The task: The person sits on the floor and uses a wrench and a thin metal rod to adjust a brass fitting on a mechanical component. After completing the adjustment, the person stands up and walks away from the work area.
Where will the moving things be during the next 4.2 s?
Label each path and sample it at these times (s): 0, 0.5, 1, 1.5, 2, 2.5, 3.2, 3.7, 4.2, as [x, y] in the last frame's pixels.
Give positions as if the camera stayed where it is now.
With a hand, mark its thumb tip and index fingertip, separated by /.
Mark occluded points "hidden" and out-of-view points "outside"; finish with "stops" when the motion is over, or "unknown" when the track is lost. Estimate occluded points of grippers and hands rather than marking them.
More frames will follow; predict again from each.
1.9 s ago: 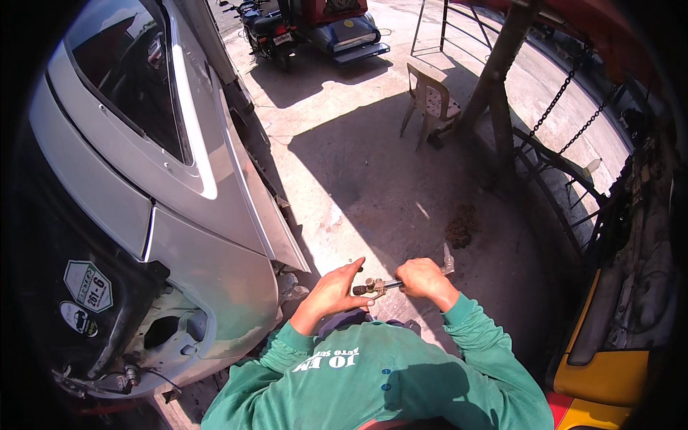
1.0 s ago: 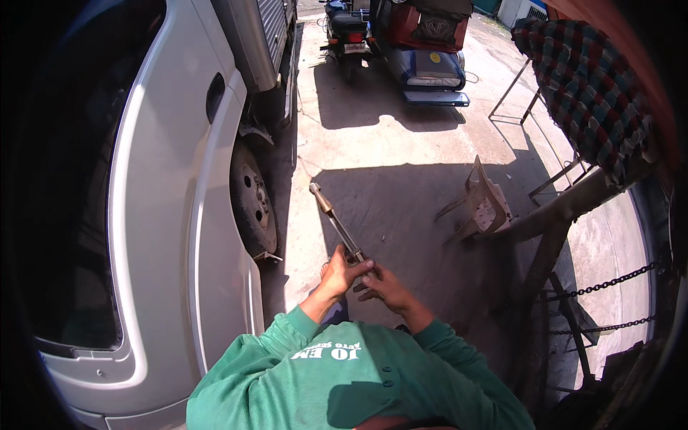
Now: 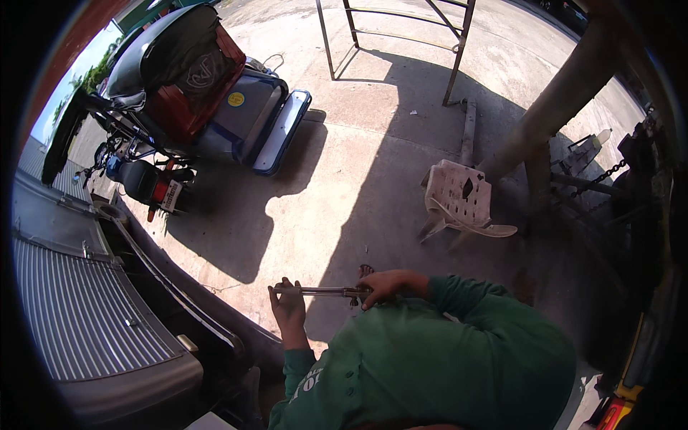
metal cutting torch with brass fittings: [325, 291] [319, 180] [370, 90] [433, 61] [467, 56] [506, 66] [557, 77] [590, 85] [611, 96]
left hand: [268, 286]/[277, 286] [280, 175]/[286, 176] [350, 81]/[350, 81] [418, 52]/[419, 51] [456, 53]/[458, 54] [493, 60]/[496, 63] [549, 71]/[551, 73] [585, 79]/[586, 80] [609, 89]/[609, 89]
right hand: [366, 310]/[361, 295] [350, 177]/[350, 179] [390, 95]/[392, 101] [450, 67]/[447, 74] [481, 56]/[479, 65] [520, 70]/[516, 76] [563, 78]/[563, 86] [594, 88]/[593, 93] [614, 100]/[613, 105]

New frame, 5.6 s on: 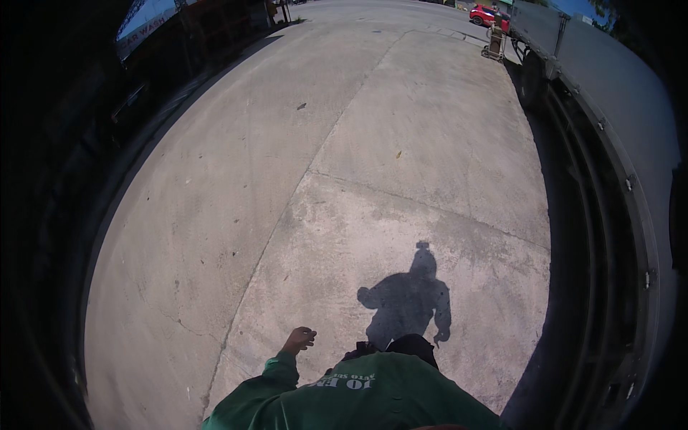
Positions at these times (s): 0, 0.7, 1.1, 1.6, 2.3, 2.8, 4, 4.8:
metal cutting torch with brass fittings: hidden [461, 173] [454, 139] [455, 108] [458, 74] [458, 56] [462, 34] hidden
left hand: [313, 334]/[311, 335] [365, 206]/[362, 214] [372, 107]/[370, 111] [395, 82]/[393, 86] [412, 46]/[410, 49] [421, 48]/[420, 50] [431, 30]/[430, 31] [435, 19]/[434, 20]
right hand: [450, 391]/[455, 394] [462, 181]/[467, 184] [451, 141]/[456, 145] [453, 108]/[456, 112] [456, 73]/[458, 75] [460, 55]/[461, 57] [460, 34]/[461, 35] [456, 29]/[457, 30]

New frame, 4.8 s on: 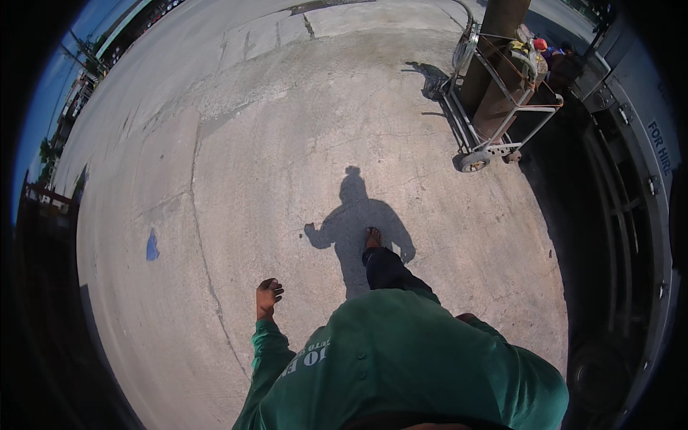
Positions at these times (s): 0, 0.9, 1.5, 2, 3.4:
metal cutting torch with brass fittings: hidden [408, 117] [422, 34] [432, 32] hidden
left hand: [280, 281]/[279, 280] [295, 60]/[295, 67] [342, 28]/[340, 33] outside/[379, 1] [474, 4]/[473, 6]
right hand: [451, 332]/[453, 331] [405, 120]/[408, 126] [415, 35]/[415, 40] [427, 31]/[428, 35] [483, 25]/[484, 29]

